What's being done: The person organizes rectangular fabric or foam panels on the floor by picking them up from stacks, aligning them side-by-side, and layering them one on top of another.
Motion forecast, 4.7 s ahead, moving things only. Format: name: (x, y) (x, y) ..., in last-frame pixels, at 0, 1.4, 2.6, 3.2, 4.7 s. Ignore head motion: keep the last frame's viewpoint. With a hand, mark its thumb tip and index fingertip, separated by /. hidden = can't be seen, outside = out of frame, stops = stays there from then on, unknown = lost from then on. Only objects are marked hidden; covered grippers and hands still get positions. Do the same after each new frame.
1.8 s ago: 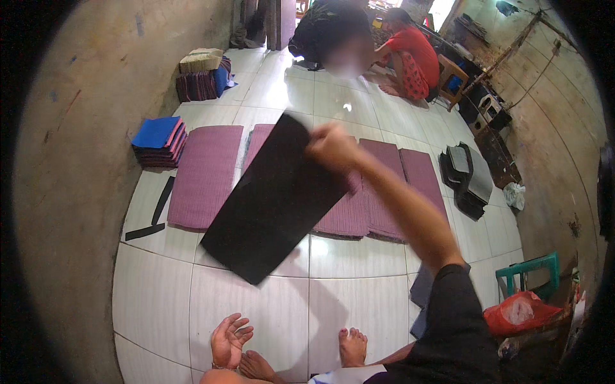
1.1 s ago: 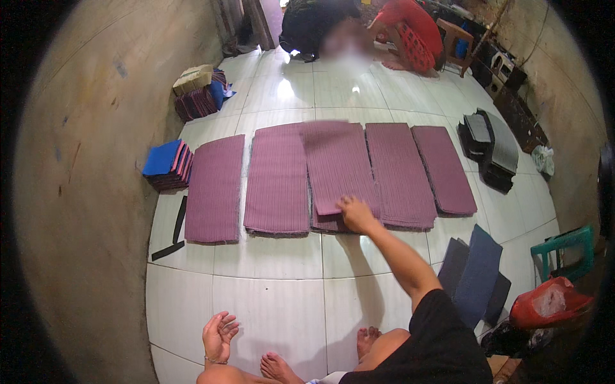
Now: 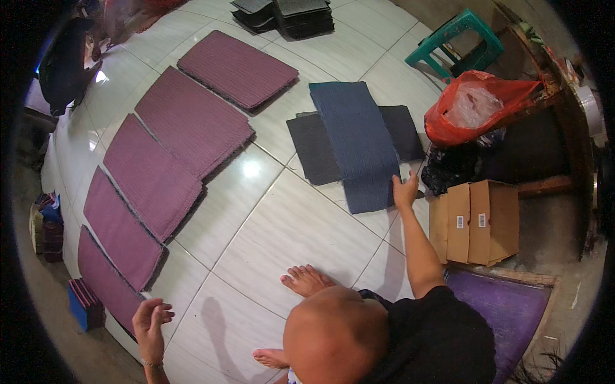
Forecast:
stack of blue panels: (356, 144) (355, 145) hidden (205, 376) (217, 368)
left hand: (157, 307)/(160, 303) (205, 305)/(207, 302) outside (265, 366)/(259, 361) (267, 360)/(270, 353)
right hand: (389, 176)/(404, 168) (393, 165)/(391, 164) outside (253, 335)/(254, 333) (146, 345)/(149, 343)

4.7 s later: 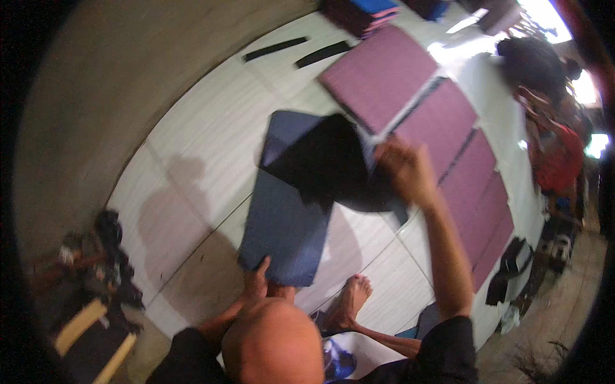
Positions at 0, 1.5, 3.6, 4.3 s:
stack of blue panels: (286, 211) (286, 200) (288, 194) (296, 185)
blue ribbed panel: (332, 165) (379, 75) stops
left hand: (266, 259)/(262, 253) (259, 272)/(255, 264) (261, 265)/(256, 255) (275, 262)/(267, 253)
right hand: (382, 148)/(378, 149) (372, 96)/(385, 79) (418, 164)/(430, 150) (283, 261)/(283, 243)

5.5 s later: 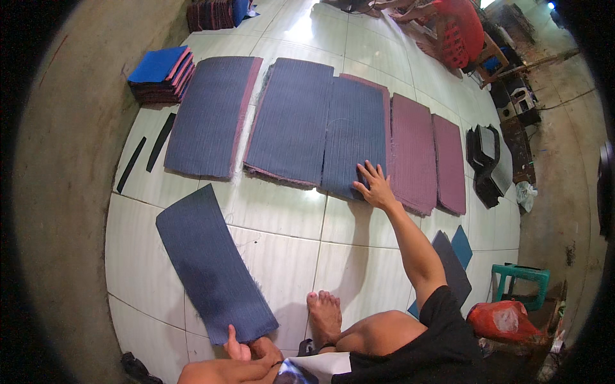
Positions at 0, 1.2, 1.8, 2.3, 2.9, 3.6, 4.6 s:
blue ribbed panel: hidden hidden (411, 82) (443, 125) (410, 149) (415, 155) (415, 155)
left hand: (228, 327)/(225, 324) (245, 322)/(239, 316) (232, 323)/(232, 319) (225, 326)/(223, 322) (222, 331)/(221, 326) (243, 324)/(233, 318) (233, 323)/(228, 318)
right hand: (355, 184)/(358, 166) (248, 324)/(239, 311) (479, 58)/(471, 49) (443, 168)/(440, 157) (406, 201)/(414, 182) (258, 314)/(248, 293) (537, 138)/(534, 129)

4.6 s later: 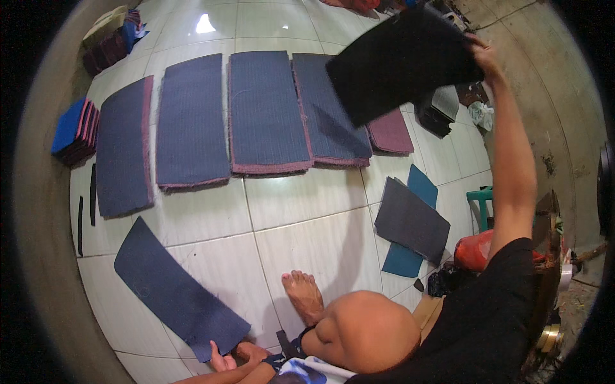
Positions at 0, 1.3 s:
blue ribbed panel: (404, 65) (372, 100)
right hand: (463, 46)/(458, 38) (375, 140)/(382, 125)

